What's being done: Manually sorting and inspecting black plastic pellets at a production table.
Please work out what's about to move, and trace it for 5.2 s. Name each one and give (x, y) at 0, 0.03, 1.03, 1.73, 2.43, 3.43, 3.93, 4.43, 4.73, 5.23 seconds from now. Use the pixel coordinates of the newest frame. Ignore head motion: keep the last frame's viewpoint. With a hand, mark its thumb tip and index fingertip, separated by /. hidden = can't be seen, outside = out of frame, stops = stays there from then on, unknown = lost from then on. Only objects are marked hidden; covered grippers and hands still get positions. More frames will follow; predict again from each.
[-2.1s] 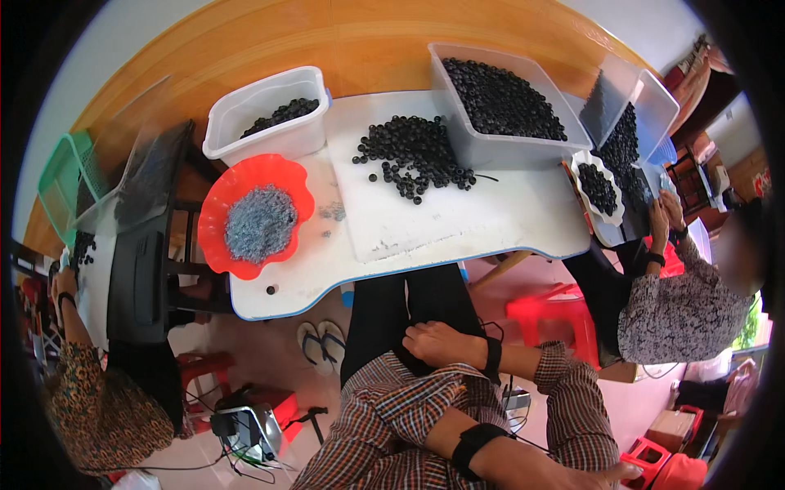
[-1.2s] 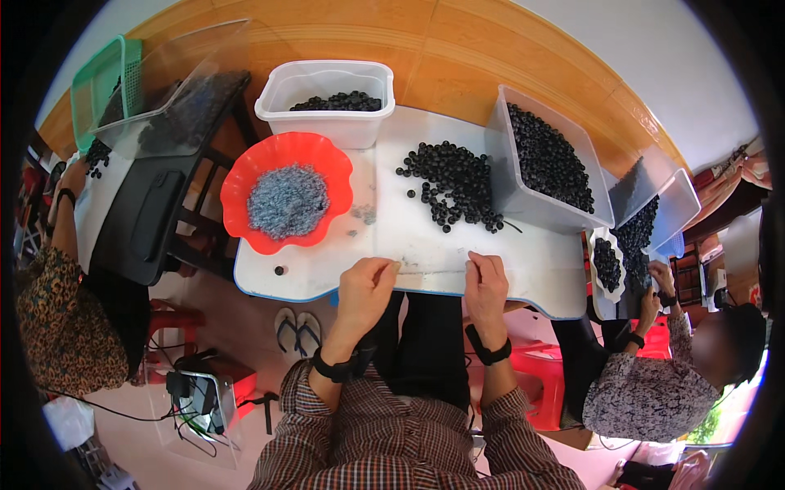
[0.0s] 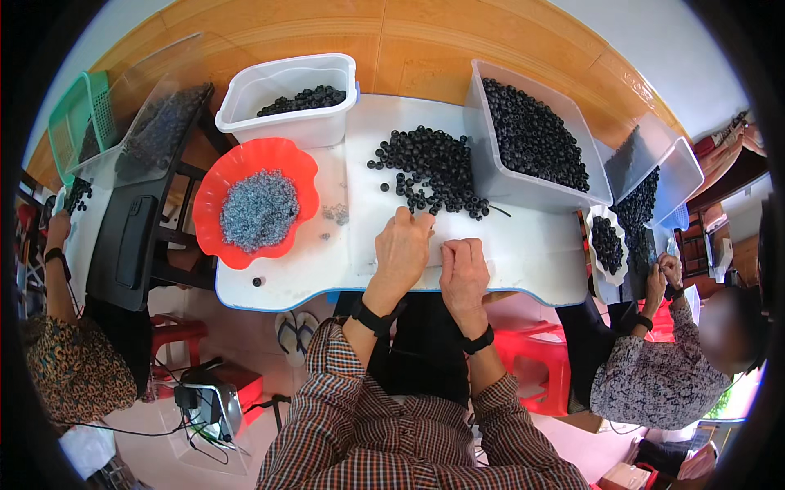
round black plastic cap: hidden hidden (406, 269) (394, 281) (382, 280) (382, 280) (381, 271) (384, 273) stops
small black plastic insert: hidden hidden hidden hidden hidden (411, 219) (398, 261) (390, 272) stops
left hand: (428, 229)/(429, 221) (428, 230)/(429, 221) (395, 268)/(407, 257) (385, 282)/(395, 273) (370, 278)/(382, 269) stops
right hand: (447, 250)/(451, 246) (447, 251)/(451, 246) (418, 272)/(420, 270) (399, 284)/(404, 281) (431, 237)/(432, 234) (414, 221)/(414, 213) (401, 265)/(397, 256) (394, 278)/(389, 263) stops

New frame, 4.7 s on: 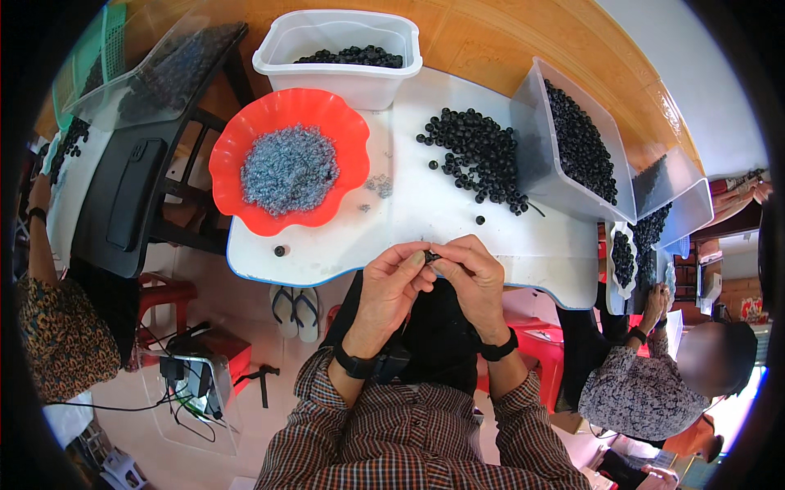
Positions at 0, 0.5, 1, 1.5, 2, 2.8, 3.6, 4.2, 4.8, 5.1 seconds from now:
right hand: (438, 264)/(436, 247) (439, 266)/(437, 251) (441, 266)/(436, 253) (442, 265)/(436, 252) (440, 266)/(436, 251) (440, 272)/(437, 258) (441, 269)/(441, 260) (440, 269)/(440, 259) (443, 270)/(444, 262) (440, 274)/(439, 266)

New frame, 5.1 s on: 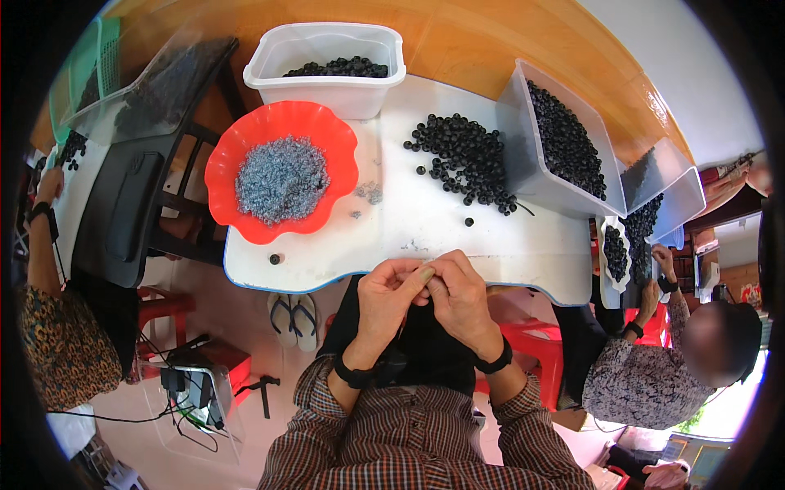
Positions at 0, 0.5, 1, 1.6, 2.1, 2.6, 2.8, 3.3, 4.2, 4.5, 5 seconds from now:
round black plastic cap: (423, 269) (423, 270) (424, 272) (435, 271) (431, 265) (412, 184) (393, 96) hidden hidden hidden hidden
round black plastic cap: (469, 222) (469, 222) (469, 222) (469, 222) (469, 222) (469, 222) (469, 222) (469, 222) (451, 230) (444, 233) (431, 237)
left hand: (422, 271)/(423, 265) (423, 269)/(427, 264) (411, 268)/(430, 261) (424, 274)/(443, 261) (422, 268)/(439, 259) (402, 182)/(415, 176) (389, 94)/(395, 90) (407, 135)/(411, 133) (469, 233)/(464, 224) (451, 237)/(446, 228) (437, 241)/(431, 231)
right hand: (431, 276)/(430, 268) (436, 275)/(437, 269) (451, 276)/(446, 266) (444, 281)/(429, 259) (437, 277)/(422, 254) (468, 253)/(467, 245) (467, 252)/(468, 245) (469, 252)/(469, 245) (492, 232)/(491, 216) (491, 217)/(486, 181) (483, 212)/(470, 175)

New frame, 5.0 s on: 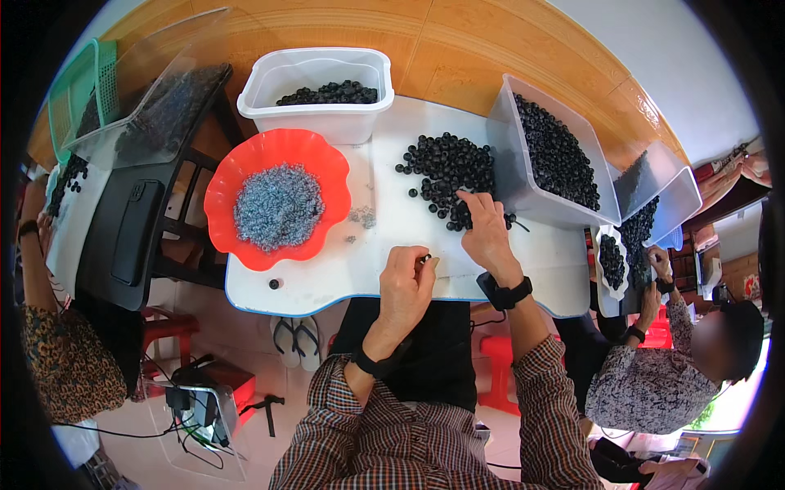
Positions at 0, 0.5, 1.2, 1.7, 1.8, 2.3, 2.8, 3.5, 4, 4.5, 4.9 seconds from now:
round black plastic cap: (424, 258) (428, 259) hidden hidden hidden hidden (415, 280) stops
bunch of black plastic caps: (459, 214) (440, 234) stops
left hand: (431, 262)/(424, 253) (430, 266)/(429, 250) (430, 263)/(428, 248) (432, 259)/(429, 249) (430, 259)/(427, 249) (428, 281)/(429, 270) (407, 280)/(417, 265) (400, 283)/(409, 270) stops
right hand: (476, 230)/(462, 194) (453, 248)/(443, 215) (454, 253)/(458, 221) (449, 264)/(449, 245) (446, 263)/(445, 247) (446, 258)/(456, 241) (459, 260)/(462, 248) (458, 246)/(458, 239) (452, 224)/(451, 220) (446, 221)/(449, 220) (444, 247)/(450, 245)

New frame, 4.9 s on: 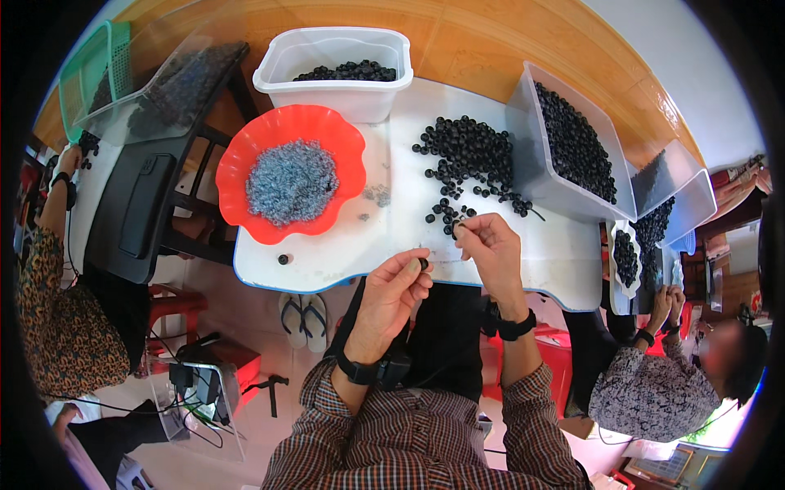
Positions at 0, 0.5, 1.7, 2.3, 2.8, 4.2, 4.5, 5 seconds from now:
round black plastic cap: (423, 263) (421, 264) (386, 262) (384, 263) (377, 263) (398, 270) (402, 274) (400, 277)
small black plastic insert: (459, 227) (430, 248) hidden hidden hidden (415, 211) stops
small translucent blue ring: hidden hidden hidden (390, 231) hidden (403, 268) hidden hidden
left hand: (412, 264)/(424, 252) (411, 264)/(423, 253) (377, 262)/(386, 250) (374, 264)/(384, 252) (367, 263)/(378, 250) (388, 271)/(398, 258) (395, 275)/(405, 263) (386, 273)/(403, 262)
right hand: (460, 230)/(466, 228) (435, 251)/(434, 243) (403, 228)/(391, 211) (400, 239)/(395, 227) (394, 238)/(394, 232) (410, 270)/(413, 257) (413, 274)/(416, 258) (414, 264)/(416, 251)

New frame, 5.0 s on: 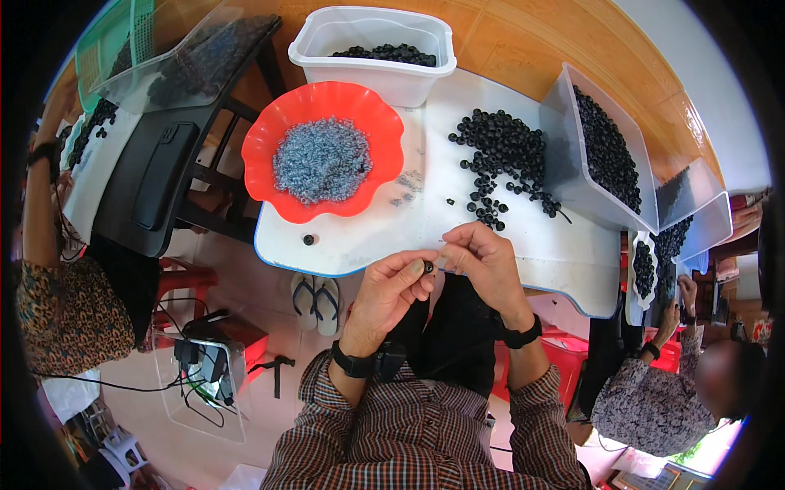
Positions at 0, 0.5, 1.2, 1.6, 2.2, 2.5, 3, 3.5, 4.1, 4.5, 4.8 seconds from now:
small black plastic insert: (450, 201) (450, 201) (449, 232) (447, 251) (448, 256) (447, 258) (447, 260) hidden hidden hidden hidden
left hand: (415, 262)/(433, 252) (410, 259)/(426, 249) (422, 259)/(432, 243) (429, 260)/(439, 245) (423, 254)/(438, 243) (425, 255)/(438, 243) (428, 257)/(441, 246) (431, 266)/(440, 253) (442, 275)/(443, 261) (438, 274)/(443, 262) (431, 253)/(441, 243)
right hand: (443, 256)/(446, 242) (458, 211)/(459, 202) (444, 256)/(444, 246) (451, 258)/(449, 245) (452, 263)/(453, 252) (451, 264)/(452, 252) (452, 265)/(454, 255) (452, 270)/(454, 261) (448, 282)/(450, 277) (451, 286)/(452, 278) (458, 278)/(461, 270)

